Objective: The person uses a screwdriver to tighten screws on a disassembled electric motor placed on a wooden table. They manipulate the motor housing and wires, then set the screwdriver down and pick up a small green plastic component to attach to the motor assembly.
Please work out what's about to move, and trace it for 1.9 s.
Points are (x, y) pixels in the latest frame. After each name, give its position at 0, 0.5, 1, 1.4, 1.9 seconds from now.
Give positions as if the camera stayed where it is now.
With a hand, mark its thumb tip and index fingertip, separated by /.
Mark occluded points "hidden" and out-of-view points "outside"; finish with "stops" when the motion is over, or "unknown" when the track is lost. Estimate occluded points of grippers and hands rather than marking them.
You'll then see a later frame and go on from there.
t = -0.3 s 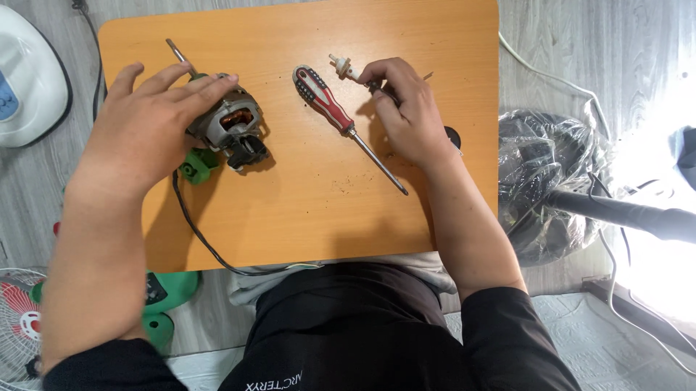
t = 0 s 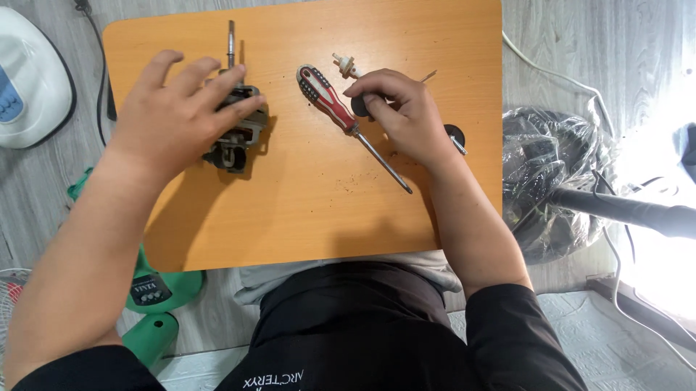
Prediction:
black round plastic knob: (363, 104) (349, 101) (395, 95) (373, 98) (367, 108)
left hand: (224, 105)/(252, 84) (182, 137)/(185, 94) (315, 172)/(316, 166) (335, 150)/(346, 150) (321, 135)/(318, 110)
right hand: (368, 101)/(352, 94) (356, 126)/(346, 79) (394, 102)/(385, 87) (361, 90)/(360, 62) (372, 74)/(369, 78)

